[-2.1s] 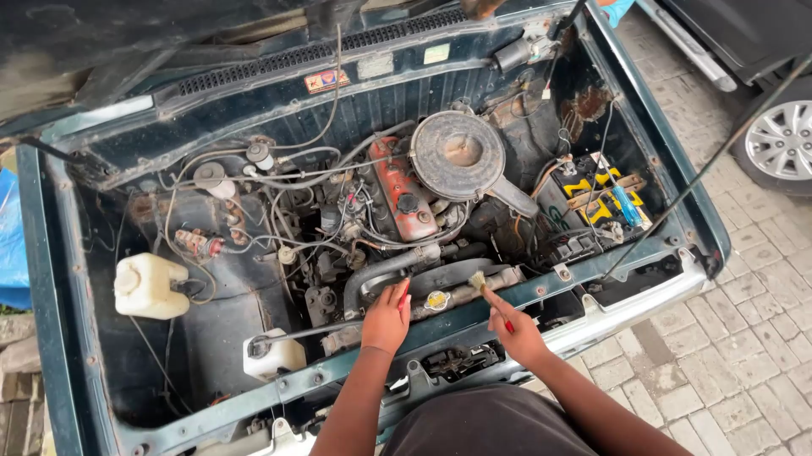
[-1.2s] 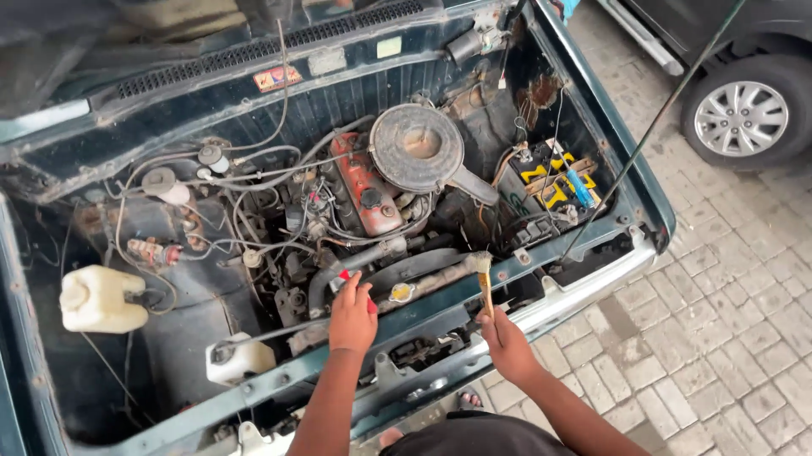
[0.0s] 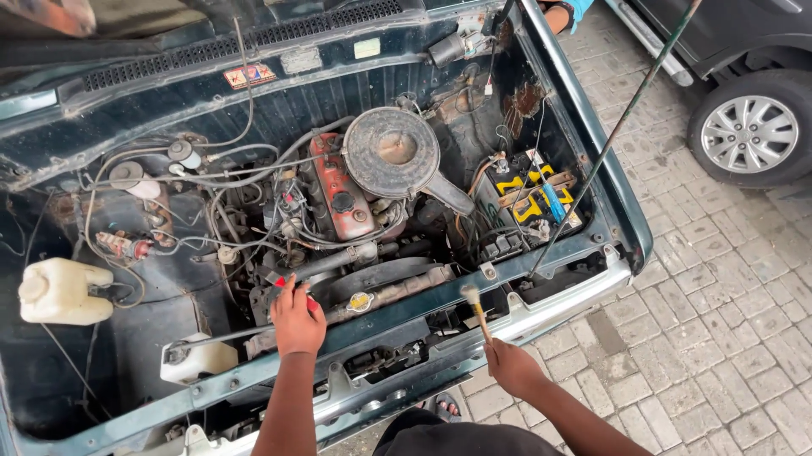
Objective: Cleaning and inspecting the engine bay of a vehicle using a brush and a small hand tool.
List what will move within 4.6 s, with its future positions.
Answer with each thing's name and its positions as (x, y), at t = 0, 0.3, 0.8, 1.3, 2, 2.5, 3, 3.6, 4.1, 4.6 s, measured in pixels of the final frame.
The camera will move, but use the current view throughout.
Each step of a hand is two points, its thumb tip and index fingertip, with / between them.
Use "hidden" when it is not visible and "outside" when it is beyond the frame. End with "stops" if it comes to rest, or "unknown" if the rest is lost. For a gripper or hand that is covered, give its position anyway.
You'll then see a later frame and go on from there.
wooden paintbrush with red tip: (482, 323) (474, 323) (479, 297) (503, 269) (522, 245) (508, 236) (521, 254) (520, 263) (518, 271) (514, 280)
small red-handled tool: (293, 291) (297, 293) (301, 292) (300, 298) (426, 280) stops
left hand: (311, 303)/(309, 288) (312, 304)/(313, 290) (320, 301)/(317, 289) (319, 305)/(316, 293) (439, 307)/(443, 287) stops
right hand: (485, 346)/(493, 364) (477, 341)/(476, 367) (497, 302)/(484, 301) (508, 270)/(506, 268) (525, 247)/(520, 252) (511, 242)/(509, 237) (526, 254)/(516, 258) (520, 272)/(517, 263) (525, 281)/(515, 274) (524, 286)/(511, 282)

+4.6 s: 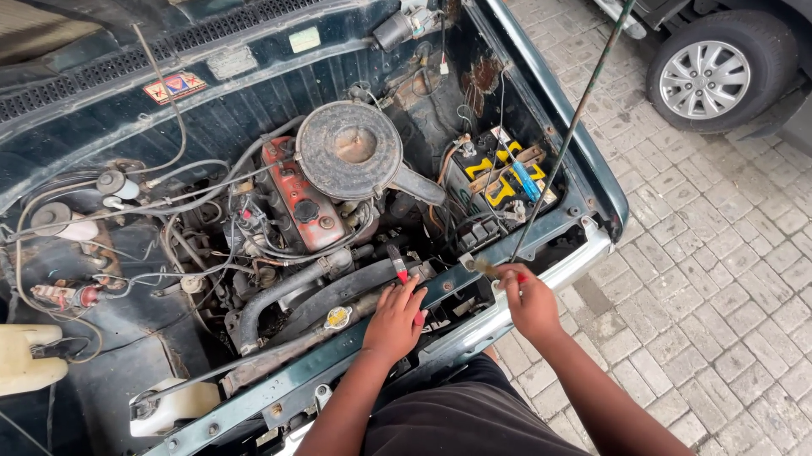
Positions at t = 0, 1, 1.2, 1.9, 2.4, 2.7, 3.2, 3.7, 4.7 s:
wooden paintbrush with red tip: (497, 271) (528, 285) (519, 288) (534, 281) (526, 282) (526, 281) (541, 286) (566, 253) (536, 233)
right hand: (509, 276)/(495, 273) (540, 294)/(520, 287) (539, 296)/(518, 285) (556, 297)/(540, 281) (542, 286)/(528, 273) (546, 291)/(530, 278) (557, 297)/(543, 281) (590, 261)/(566, 249) (550, 234)/(535, 229)

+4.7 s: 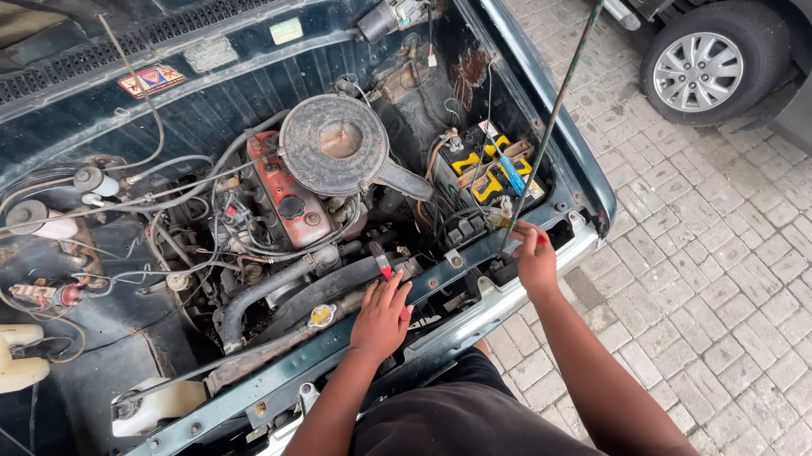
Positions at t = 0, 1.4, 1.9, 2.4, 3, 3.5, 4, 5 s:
wooden paintbrush with red tip: (520, 229) (529, 262) (466, 291) (459, 297) (476, 278) (503, 270) (483, 268) (369, 303)
small red-handled tool: (391, 281) (390, 282) (391, 283) (390, 280) (388, 281) (455, 283) (412, 294) (277, 358)
left hand: (410, 307)/(409, 285) (409, 308)/(408, 285) (409, 308)/(408, 284) (410, 309)/(409, 282) (408, 289)/(403, 271) (454, 281)/(463, 270) (411, 288)/(419, 280) (272, 354)/(286, 340)
right hand: (534, 231)/(519, 225) (545, 260)/(523, 259) (485, 288)/(467, 301) (470, 295)/(455, 296) (490, 279)/(470, 277) (514, 265)/(494, 270) (496, 261)/(501, 294) (376, 301)/(374, 311)

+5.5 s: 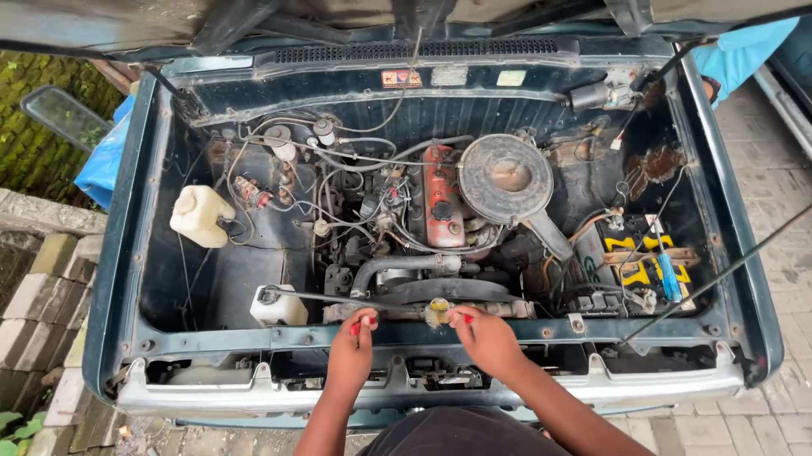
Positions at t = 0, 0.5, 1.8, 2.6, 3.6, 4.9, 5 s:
wooden paintbrush with red tip: (448, 317) (397, 304) (506, 294) (549, 320) (633, 355) (634, 221) (641, 212)
small red-handled tool: (360, 324) (335, 334) (378, 327) (421, 325) (495, 326) (537, 323) (536, 325)
left hand: (364, 319)/(374, 313) (340, 329)/(349, 318) (373, 321)/(390, 318) (429, 320)/(440, 314) (500, 323)/(509, 321) (548, 320)/(552, 314) (547, 321)/(551, 315)
right hand: (455, 316)/(450, 329) (402, 309)/(394, 303) (510, 298)/(503, 292) (553, 332)/(546, 319) (675, 364)/(635, 353) (643, 212)/(641, 222) (646, 208)/(642, 209)

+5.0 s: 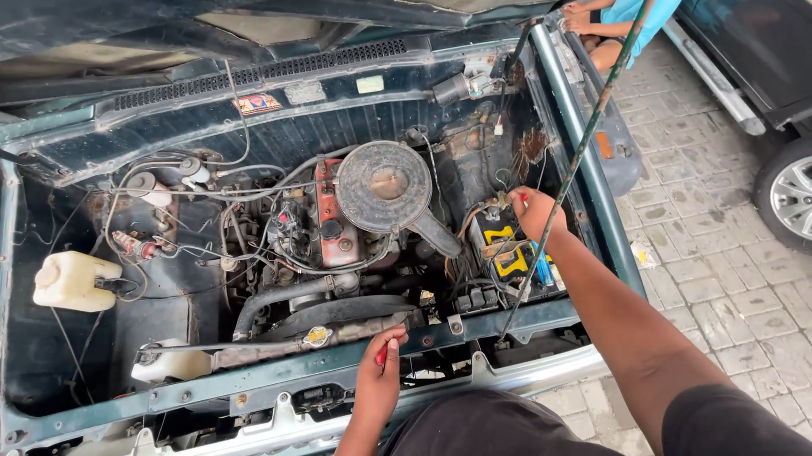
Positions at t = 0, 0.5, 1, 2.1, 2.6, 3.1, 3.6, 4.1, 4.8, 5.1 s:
wooden paintbrush with red tip: (511, 199) (490, 204) (492, 215) (516, 218) (513, 227) (508, 230) (496, 211) (521, 204) (555, 216) (574, 246)
right hand: (513, 195)/(515, 195) (494, 201)/(489, 203) (490, 225)/(495, 223) (525, 207)/(512, 218) (525, 215)/(509, 230) (511, 218)/(500, 233) (490, 216)/(495, 215) (529, 198)/(522, 204) (571, 217)/(556, 216) (581, 246)/(577, 244)

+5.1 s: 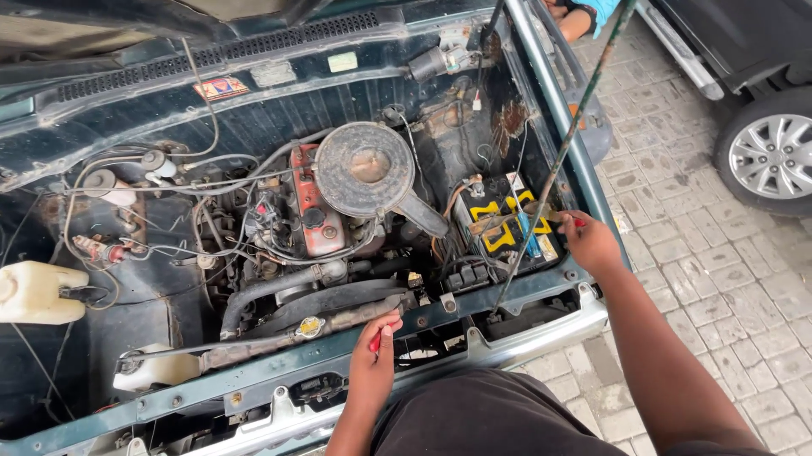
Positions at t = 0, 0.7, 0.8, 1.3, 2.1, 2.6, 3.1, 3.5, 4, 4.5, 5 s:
wooden paintbrush with red tip: (558, 218) (559, 223) (538, 228) (530, 243) (530, 228) (527, 233) (529, 233) (516, 244) (524, 246) (527, 269) (545, 255)
small red-handled tool: (379, 337) (381, 349) (382, 350) (393, 348) (416, 277) (416, 287) (418, 285) (423, 286) stops
left hand: (388, 328)/(399, 319) (390, 340)/(404, 332) (391, 342)/(404, 334) (403, 341)/(416, 332) (430, 298)/(429, 286) (427, 298)/(425, 289) (430, 300)/(428, 288) (434, 301)/(432, 287) stops
right hand: (566, 217)/(561, 215) (564, 221)/(552, 224) (541, 226)/(532, 227) (523, 240)/(518, 260) (527, 228)/(524, 251) (528, 232)/(523, 236) (534, 232)/(518, 228) (517, 238)/(508, 247) (536, 238)/(520, 244) (532, 273)/(519, 266) (560, 256)/(547, 261)

